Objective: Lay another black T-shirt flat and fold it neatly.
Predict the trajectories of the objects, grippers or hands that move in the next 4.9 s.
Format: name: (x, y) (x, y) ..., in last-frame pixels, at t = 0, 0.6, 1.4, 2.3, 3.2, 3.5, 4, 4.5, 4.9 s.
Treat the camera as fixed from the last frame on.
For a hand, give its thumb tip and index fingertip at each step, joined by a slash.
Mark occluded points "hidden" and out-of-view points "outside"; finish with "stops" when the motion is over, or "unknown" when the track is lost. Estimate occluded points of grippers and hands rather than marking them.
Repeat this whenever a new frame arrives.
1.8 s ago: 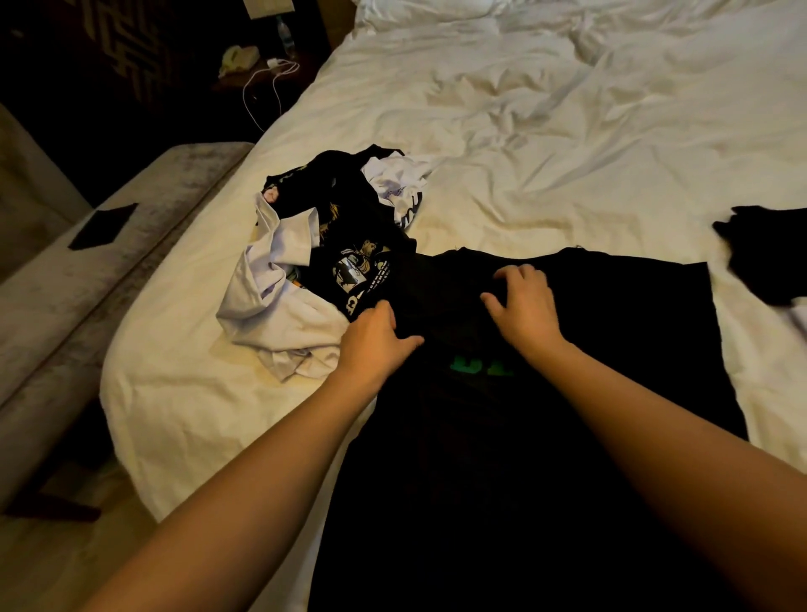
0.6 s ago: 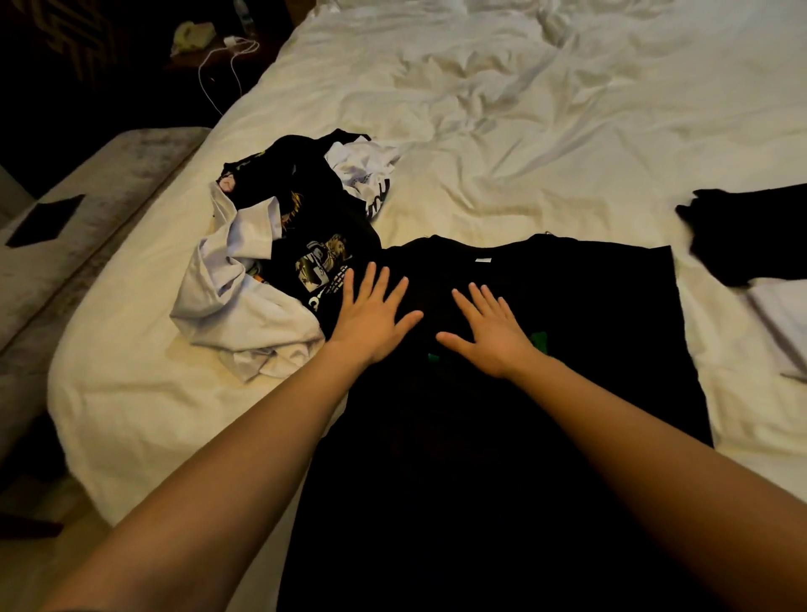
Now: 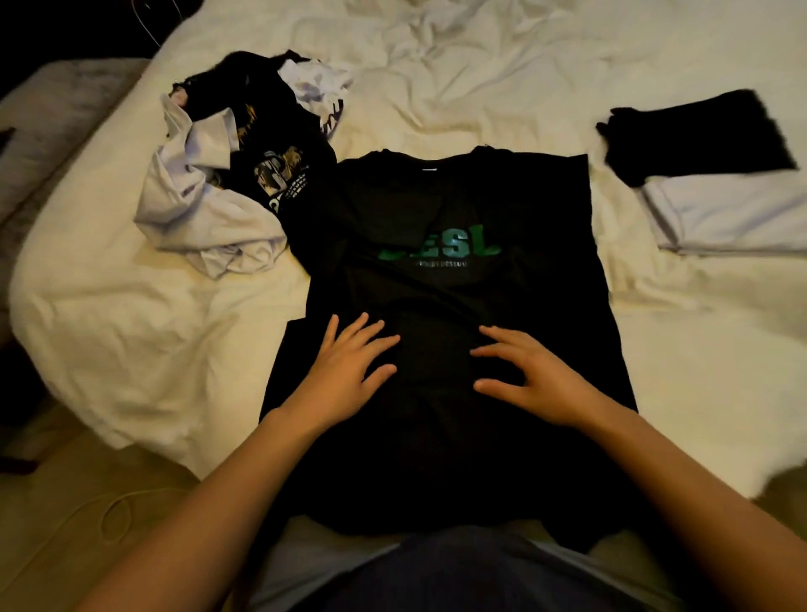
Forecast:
black T-shirt with green lettering: (448, 341) (453, 354) (450, 313) (465, 276) (469, 275) (478, 276) stops
left hand: (394, 362)/(399, 331) (385, 508)/(380, 473) (414, 376)/(410, 361) (366, 298)/(383, 304) (337, 274)/(360, 279) (430, 297)/(419, 289) (397, 327)/(400, 285) (391, 278)/(396, 252) (398, 286)/(386, 290)
right hand: (477, 386)/(467, 350) (548, 490)/(540, 472) (515, 355)/(509, 334) (562, 282)/(572, 283) (543, 299)/(545, 287) (548, 283)/(563, 280) (517, 269)/(520, 263) (515, 252)/(526, 276) (536, 232)/(543, 253)

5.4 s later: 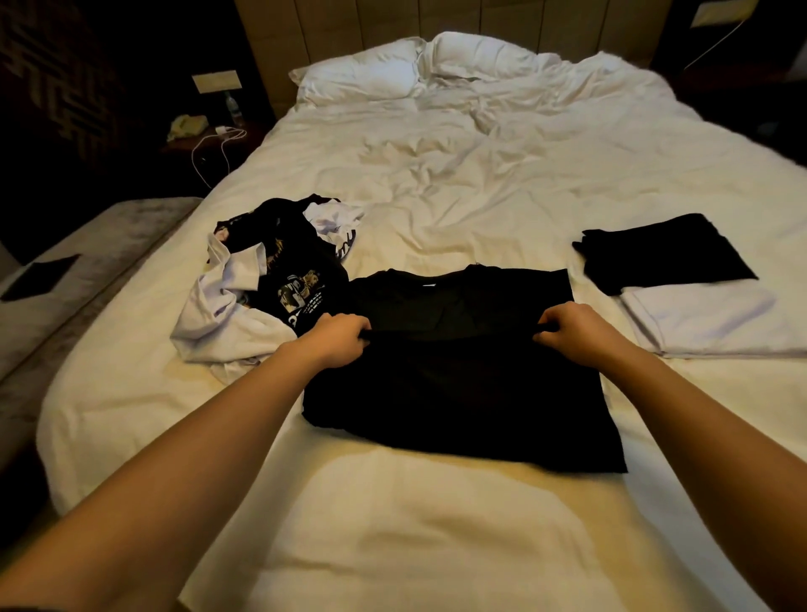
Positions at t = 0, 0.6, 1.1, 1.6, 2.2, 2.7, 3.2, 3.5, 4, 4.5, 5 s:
black T-shirt with green lettering: (464, 368) (461, 351) (460, 347) (470, 347) (494, 343) (509, 340) (511, 352) (508, 345) (522, 347) (509, 346) (485, 333)
left hand: (367, 339)/(368, 339) (374, 288)/(376, 286) (381, 274)/(375, 274) (433, 293)/(442, 283) (540, 285)/(539, 287) (552, 257)/(548, 261) (556, 266)/(548, 271) (555, 267)/(546, 271) (574, 262)/(564, 268) (542, 288)/(533, 267) (430, 352)/(422, 336)
right hand: (537, 335)/(538, 334) (522, 273)/(528, 279) (510, 258)/(529, 264) (522, 276)/(542, 261) (573, 344)/(569, 362) (583, 367)/(586, 391) (580, 391)/(588, 396) (585, 378)/(583, 392) (620, 375)/(614, 397) (608, 371)/(637, 361) (476, 355)/(481, 341)

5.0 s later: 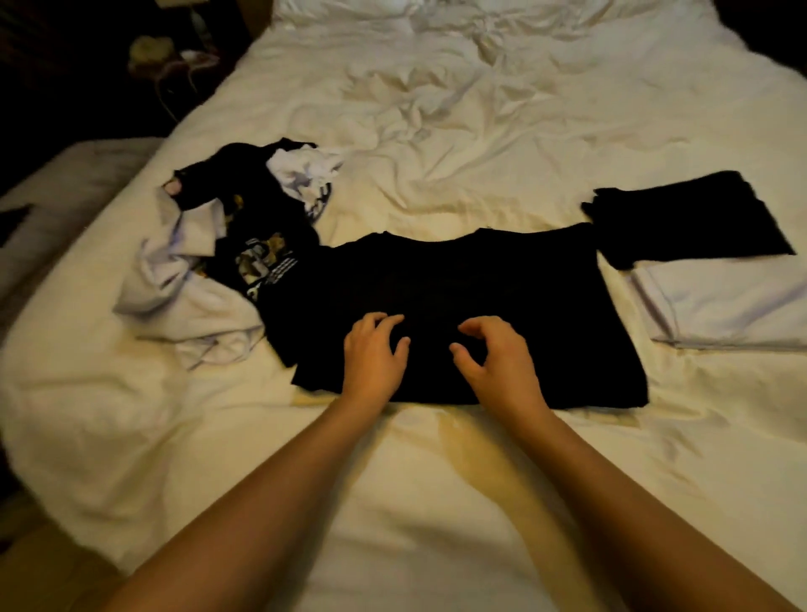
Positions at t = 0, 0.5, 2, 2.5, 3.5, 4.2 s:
black T-shirt with green lettering: (467, 315) (455, 318) (404, 333) (411, 332) (408, 335) (419, 327)
left hand: (404, 335)/(396, 314) (321, 364)/(301, 346) (322, 379)/(318, 377) (313, 373)/(306, 371) (308, 372)/(288, 399) (312, 378)/(313, 384)
right hand: (454, 344)/(460, 326) (346, 318)/(353, 303) (313, 238)/(326, 251) (329, 237)/(343, 226) (318, 229)/(321, 230) (335, 250)/(351, 250)

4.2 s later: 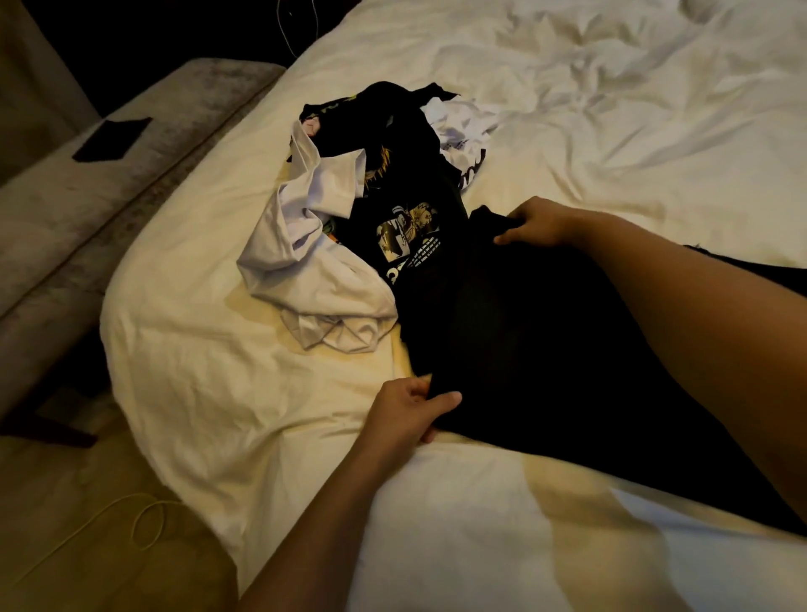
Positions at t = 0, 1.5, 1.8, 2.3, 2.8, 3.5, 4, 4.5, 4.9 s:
black T-shirt with green lettering: (599, 366) (651, 373) (649, 372) (667, 378) (732, 456) (659, 380) (631, 351) (667, 358) (631, 359)
left hand: (454, 394)/(451, 399) (502, 449)/(506, 400) (483, 443)/(504, 409) (484, 421)/(503, 406) (514, 455)/(516, 434) (524, 298)/(506, 298) (520, 270)/(501, 271) (651, 330)/(621, 295) (590, 333)/(550, 279)
right hand: (494, 239)/(508, 241) (695, 519)/(731, 464) (734, 520)/(748, 480) (803, 521)/(800, 487) outside (781, 346)/(801, 379) (735, 304)/(760, 323) (619, 339)/(625, 294) (669, 357)/(681, 308)

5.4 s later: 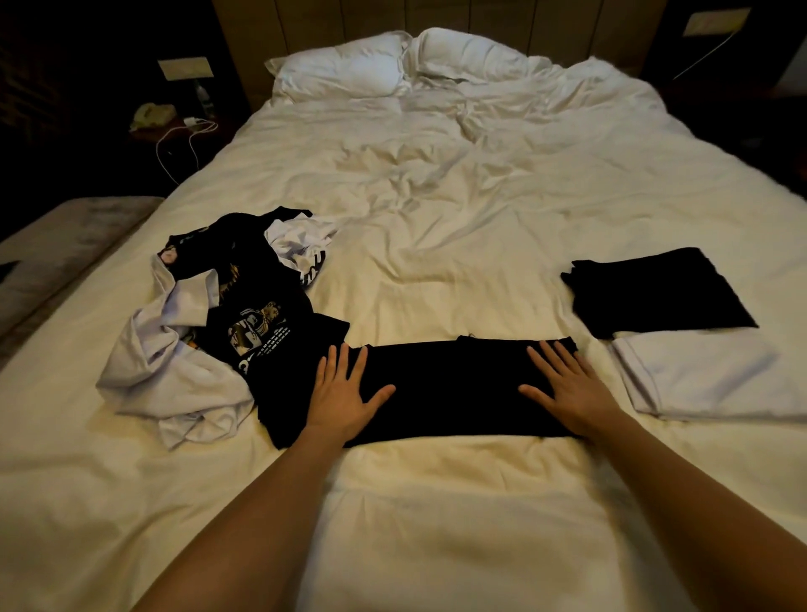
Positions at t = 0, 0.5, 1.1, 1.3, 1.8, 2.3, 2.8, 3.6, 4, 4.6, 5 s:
black T-shirt with green lettering: (448, 389) (464, 387) (446, 389) (451, 390) (495, 387) (538, 399) (455, 374) (424, 384) (425, 389) (426, 389) (443, 371)
left hand: (391, 383)/(362, 344) (447, 381)/(423, 342) (600, 368)/(559, 352) (586, 375)/(563, 359) (637, 337)/(625, 340) (581, 312)/(578, 317) (409, 336)/(411, 338) (383, 378)/(345, 376) (365, 379)/(341, 380) (384, 381)/(384, 388) (398, 363)/(397, 354)
right hand: (528, 385)/(532, 344) (533, 381)/(541, 343) (584, 402)/(591, 422) (583, 412)/(603, 431) (643, 395)/(653, 411) (588, 372)/(602, 380) (407, 395)/(419, 388) (390, 399)/(402, 400) (476, 369)/(493, 369) (474, 369)/(480, 368) (496, 351)/(500, 346)

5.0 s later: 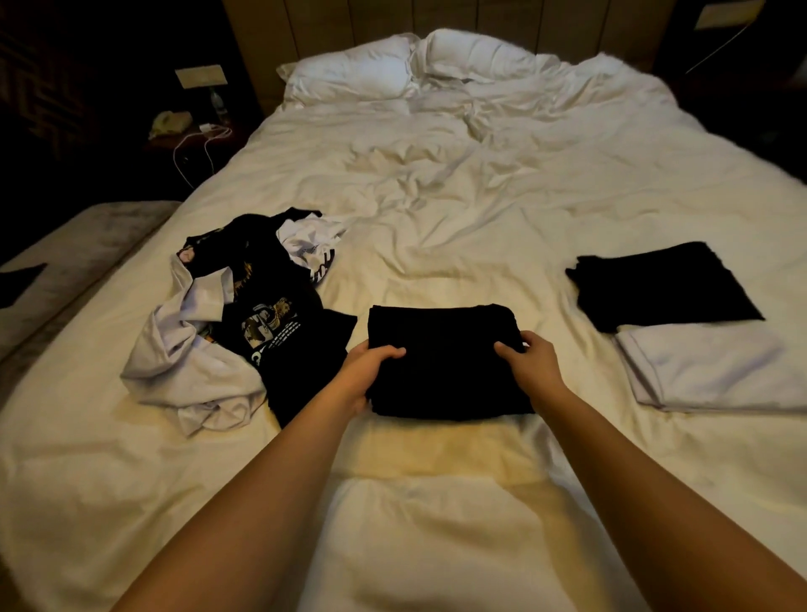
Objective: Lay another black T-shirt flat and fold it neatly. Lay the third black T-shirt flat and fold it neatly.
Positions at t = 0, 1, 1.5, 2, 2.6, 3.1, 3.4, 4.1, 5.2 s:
black T-shirt with green lettering: (448, 361) (667, 284) (662, 282) (646, 290) (679, 283) (646, 288) stops
black T-shirt with gold and white graphic: (271, 328) (271, 328) (271, 328) (271, 328) (271, 328) (271, 328) (271, 328) (285, 324) (313, 288)
left hand: (404, 353)/(403, 345) (603, 281)/(606, 267) (616, 275)/(591, 260) (638, 284)/(610, 256) (589, 268)/(565, 237) (470, 255)/(444, 222) (354, 266)/(328, 234) (243, 324)/(237, 306) (267, 247)/(267, 257)
right hand: (500, 341)/(505, 337) (737, 266)/(739, 257) (724, 259)/(728, 246) (662, 279)/(672, 257) (625, 269)/(637, 242) (508, 251)/(521, 217) (390, 264)/(404, 225) (292, 295)/(320, 284) (351, 196)/(348, 207)

